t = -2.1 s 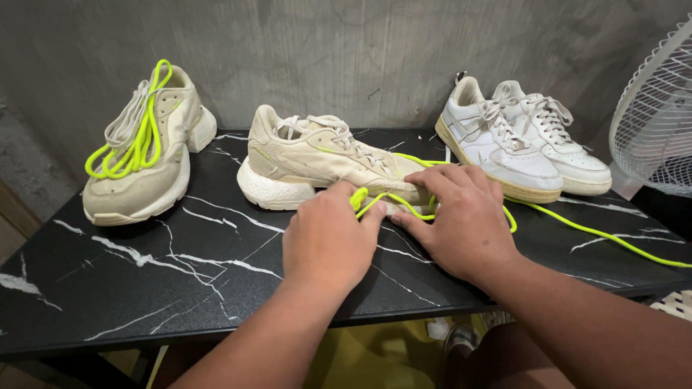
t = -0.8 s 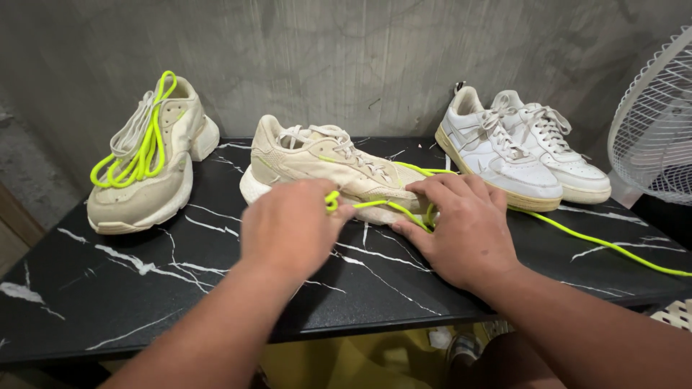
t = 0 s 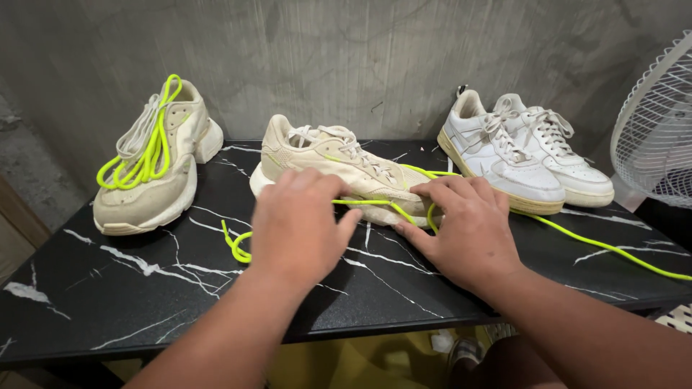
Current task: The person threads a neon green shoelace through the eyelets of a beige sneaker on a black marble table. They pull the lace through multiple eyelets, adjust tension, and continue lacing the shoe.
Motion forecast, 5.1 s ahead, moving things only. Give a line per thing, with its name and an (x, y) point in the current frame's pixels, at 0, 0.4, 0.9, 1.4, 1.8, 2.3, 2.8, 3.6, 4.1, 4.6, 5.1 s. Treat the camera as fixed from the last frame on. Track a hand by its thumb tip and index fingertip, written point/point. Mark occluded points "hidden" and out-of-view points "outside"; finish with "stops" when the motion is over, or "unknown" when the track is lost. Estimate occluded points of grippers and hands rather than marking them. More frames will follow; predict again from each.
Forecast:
beige sneaker with beige laces: (339, 171) (341, 169) (348, 174) (341, 169) (345, 168) (355, 169) (371, 183) (371, 183) (371, 183) (367, 183) (354, 168)
neon green shoelace: (384, 202) (388, 203) (390, 202) (393, 202) (395, 202) (388, 209) (396, 225) (374, 237) (371, 239) (380, 218) (364, 193)
left hand: (359, 213)/(345, 193) (346, 190)/(331, 189) (328, 199)/(319, 182) (377, 214)/(364, 204) (366, 205)/(354, 205) (345, 191)/(334, 187) (342, 192)/(341, 204) (329, 186)/(334, 194) (330, 183)/(332, 192) (382, 237)/(316, 152) (338, 222)/(289, 160)
right hand: (400, 228)/(418, 189) (421, 206)/(419, 193) (472, 199)/(476, 153) (407, 227)/(415, 192) (411, 223)/(417, 193) (407, 230)/(408, 214) (424, 187)/(418, 194) (411, 186)/(411, 195) (416, 187)/(415, 196) (425, 207)/(427, 204) (435, 218)/(437, 197)

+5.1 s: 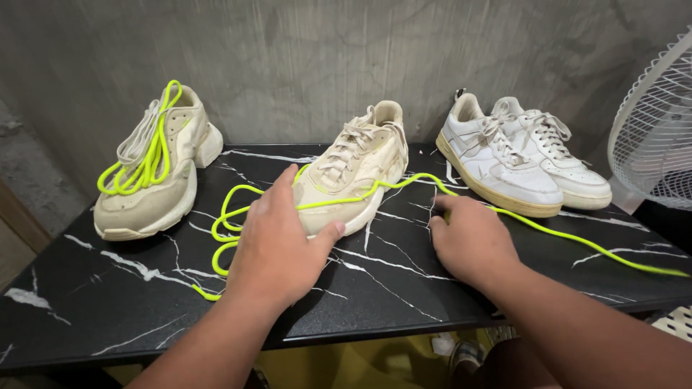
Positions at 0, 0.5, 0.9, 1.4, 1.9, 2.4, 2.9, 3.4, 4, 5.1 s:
beige sneaker with beige laces: (351, 173) (350, 171) (350, 171) (352, 169) (355, 164) (354, 164) (363, 197) (366, 191) (350, 165) (353, 162)
neon green shoelace: (362, 197) (363, 187) (365, 184) (363, 183) (388, 199) (384, 198) (376, 230) (403, 207) (366, 197) (351, 242)
left hand: (336, 227)/(287, 165) (319, 217)/(279, 163) (319, 218)/(277, 166) (324, 224)/(299, 169) (363, 218)/(376, 182) (340, 221)/(364, 183) (346, 161)/(345, 140) (391, 209)/(315, 154) (305, 196)/(280, 140) (340, 218)/(292, 136)
right hand: (432, 221)/(435, 201) (428, 216)/(442, 206) (455, 207)/(448, 187) (432, 205)/(441, 206) (435, 207)/(443, 198) (464, 208)/(457, 178) (439, 210)/(441, 195) (442, 220)/(453, 211) (472, 200)/(459, 196) (425, 231)/(431, 231)

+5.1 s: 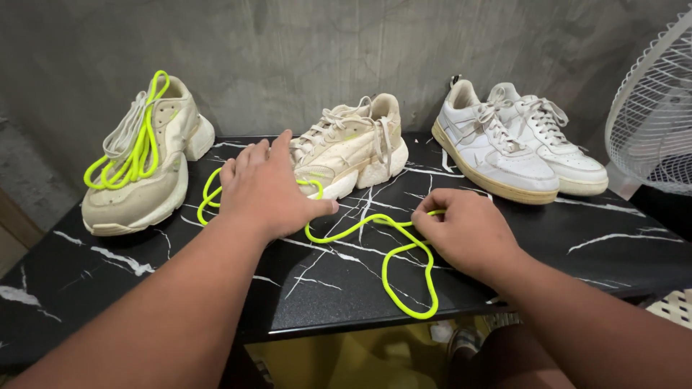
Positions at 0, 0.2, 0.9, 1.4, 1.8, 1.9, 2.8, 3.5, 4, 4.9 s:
beige sneaker with beige laces: (346, 152) (346, 152) (371, 166) (375, 169) (378, 169) (379, 169) (380, 170) (385, 170) (386, 169) (380, 172)
neon green shoelace: (346, 233) (346, 232) (373, 248) (375, 237) (375, 232) (375, 229) (372, 227) (376, 234) (376, 233) (371, 234)
left hand: (333, 210)/(284, 126) (324, 211)/(283, 128) (354, 223)/(313, 144) (352, 227)/(309, 154) (358, 230)/(312, 154) (360, 227)/(315, 157) (359, 225)/(320, 167) (357, 241)/(330, 159) (358, 240)/(326, 159) (358, 229)/(310, 180)
right hand: (420, 221)/(426, 221) (412, 219)/(420, 220) (410, 216)/(420, 213) (429, 191)/(435, 186) (404, 219)/(411, 217) (412, 203)/(418, 198) (408, 197)/(413, 217) (409, 193)/(413, 211) (403, 197)/(412, 210) (404, 183)/(409, 197)

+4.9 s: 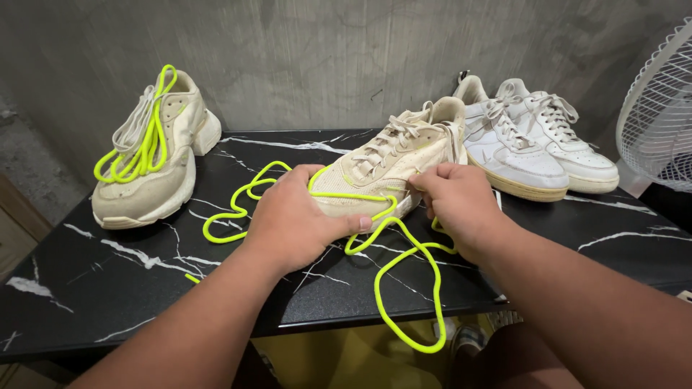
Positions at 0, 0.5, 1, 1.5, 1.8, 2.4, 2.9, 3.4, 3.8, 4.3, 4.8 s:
right hand: (413, 179)/(418, 193) (411, 176)/(416, 189) (413, 169)/(410, 186) (408, 176)/(414, 197) (418, 169)/(426, 187) (432, 162)/(434, 176) (474, 156)/(461, 163) (431, 156)/(431, 168) (451, 160)/(446, 169) (435, 168)/(438, 173) (433, 173)/(445, 161)

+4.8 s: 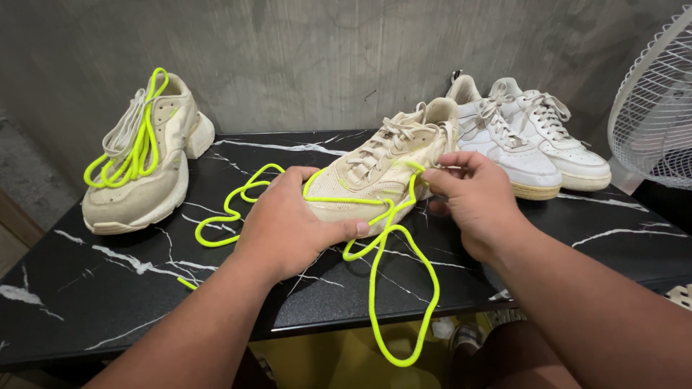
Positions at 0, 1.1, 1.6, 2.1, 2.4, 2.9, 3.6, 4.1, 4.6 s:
neon green shoelace: (383, 233) (382, 233) (384, 231) (385, 230) (385, 225) (386, 222) (385, 218) stops
right hand: (426, 175)/(438, 162) (427, 169)/(428, 176) (463, 154)/(453, 161) (432, 162)/(434, 169) (471, 149)/(470, 156) (439, 157)/(443, 163) (438, 163)/(443, 171) (434, 163)/(438, 169) (483, 145)/(481, 147)

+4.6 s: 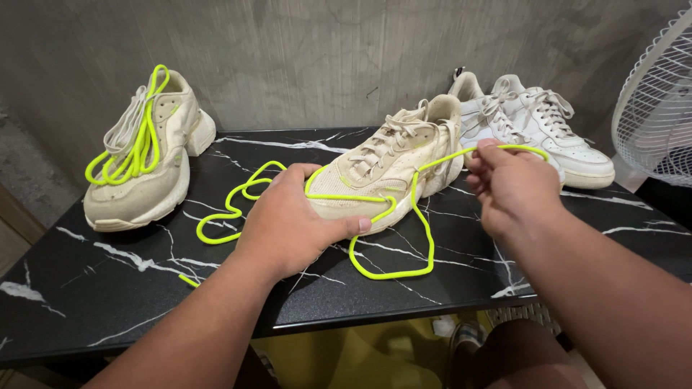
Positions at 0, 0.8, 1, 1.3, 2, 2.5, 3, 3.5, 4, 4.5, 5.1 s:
right hand: (485, 142)/(483, 144) (460, 149)/(457, 156) (430, 163)/(434, 172) (470, 142)/(470, 147) (484, 137)/(489, 142) (436, 157)/(440, 164) (445, 155)/(447, 163) (455, 150)/(455, 157) (434, 164)/(430, 168) (469, 148)/(464, 154) (449, 159)/(445, 160)

